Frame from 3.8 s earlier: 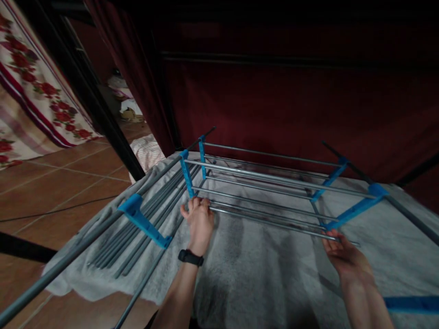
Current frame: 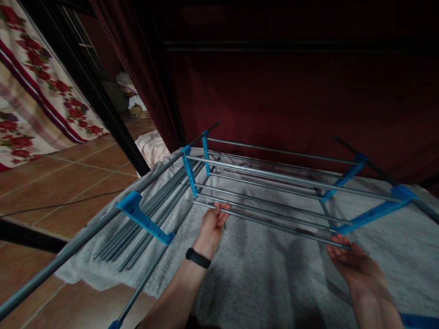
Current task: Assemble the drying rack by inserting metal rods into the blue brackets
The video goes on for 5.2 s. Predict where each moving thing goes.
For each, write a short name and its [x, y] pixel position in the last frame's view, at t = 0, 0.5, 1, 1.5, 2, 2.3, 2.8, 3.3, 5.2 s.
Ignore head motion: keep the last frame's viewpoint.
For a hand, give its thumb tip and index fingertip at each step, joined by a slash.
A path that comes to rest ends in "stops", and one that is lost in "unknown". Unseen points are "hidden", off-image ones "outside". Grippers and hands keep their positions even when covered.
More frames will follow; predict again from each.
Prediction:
gray metal rod: [261, 221] [258, 222] [258, 221] [259, 221] [259, 221] [261, 221] [262, 219] [256, 220] [254, 213]
left hand: [220, 207]/[219, 205] [231, 211]/[230, 210] [238, 211]/[233, 216] [240, 214]/[237, 213] [241, 216]/[239, 213] [244, 217]/[241, 214] [238, 215]/[238, 213] [231, 216]/[232, 215] [196, 185]/[201, 185]
right hand: [346, 251]/[346, 240] [339, 245]/[339, 237] [322, 239]/[325, 233] [316, 234]/[318, 231] [305, 229]/[309, 230] [297, 231]/[302, 232] [301, 227]/[307, 228] [318, 226]/[326, 228] unknown

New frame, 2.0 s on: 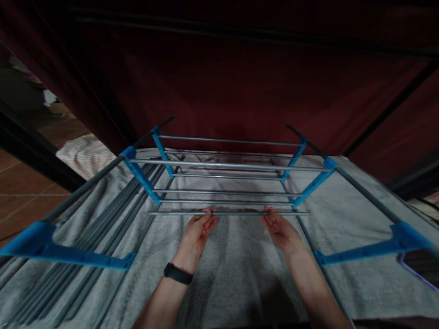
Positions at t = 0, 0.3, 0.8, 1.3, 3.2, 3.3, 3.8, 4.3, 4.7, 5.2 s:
gray metal rod: [229, 214] [230, 214] [232, 212] [225, 214] [219, 209] [218, 209] [221, 207] [218, 206] [203, 195] [182, 186]
left hand: [211, 214]/[208, 212] [214, 215]/[210, 212] [208, 214]/[207, 212] [200, 216]/[200, 216] [146, 194]/[156, 193] [142, 194]/[149, 192] [141, 192]/[148, 191] [143, 188]/[152, 187] [162, 185]/[169, 182] [189, 189]/[191, 182]
right hand: [270, 211]/[272, 210] [262, 215]/[267, 214] [265, 210]/[270, 210] [278, 206]/[285, 205] unknown

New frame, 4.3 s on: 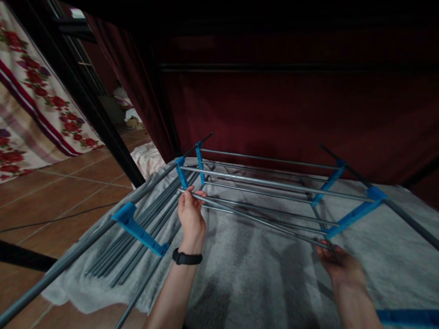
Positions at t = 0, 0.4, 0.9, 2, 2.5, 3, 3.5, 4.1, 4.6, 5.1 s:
gray metal rod: [244, 217] [231, 204] [214, 192] [248, 204] [245, 211] [244, 218] [247, 221] [262, 226] [265, 228] [267, 229]
left hand: [188, 189]/[193, 190] [203, 189]/[207, 187] [223, 195]/[224, 190] [244, 211]/[251, 200] [242, 215]/[247, 209] [243, 221]/[248, 215] [241, 224]/[248, 219] [237, 226]/[243, 221] [234, 227]/[239, 224] [215, 220]/[219, 219]
right hand: [330, 254]/[337, 246] [314, 245]/[319, 241] [273, 240]/[274, 239] [279, 236]/[277, 234] [291, 229]/[289, 227] [311, 226]/[312, 228] [315, 228]/[316, 231] [330, 240]/[332, 237] [340, 246]/[344, 239] [346, 251]/[353, 242]

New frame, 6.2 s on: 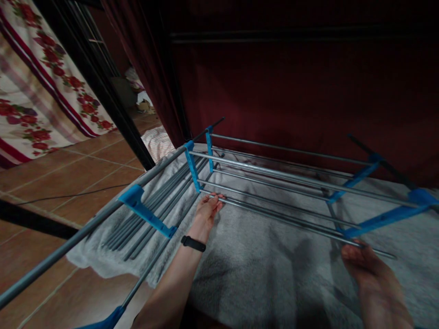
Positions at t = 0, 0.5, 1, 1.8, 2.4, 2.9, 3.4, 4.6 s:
gray metal rod: [274, 220] [274, 218] [265, 217] [251, 212] [250, 211] [251, 213] [256, 215] [258, 217]
left hand: [218, 197]/[216, 195] [223, 200]/[222, 198] [231, 205]/[231, 204] [233, 208]/[231, 207] [231, 206]/[231, 205] [235, 210]/[233, 207] [231, 208]/[230, 205] [239, 212]/[241, 208]

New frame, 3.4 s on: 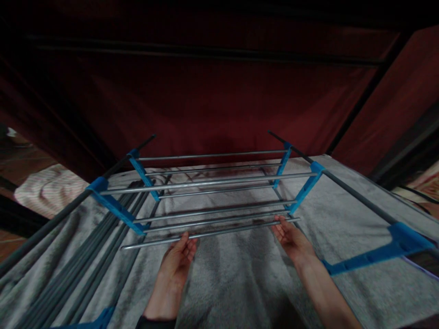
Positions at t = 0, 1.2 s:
left hand: [189, 238]/[187, 236] [200, 239]/[200, 234]
right hand: [279, 219]/[284, 219] [270, 222]/[273, 221]

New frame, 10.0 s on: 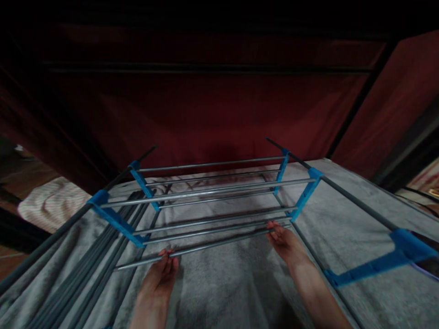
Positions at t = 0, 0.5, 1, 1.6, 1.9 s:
right hand: [271, 229]/[276, 224] [274, 217]/[279, 218] [278, 216]/[282, 221] [278, 216]/[280, 221] [281, 216]/[282, 219]

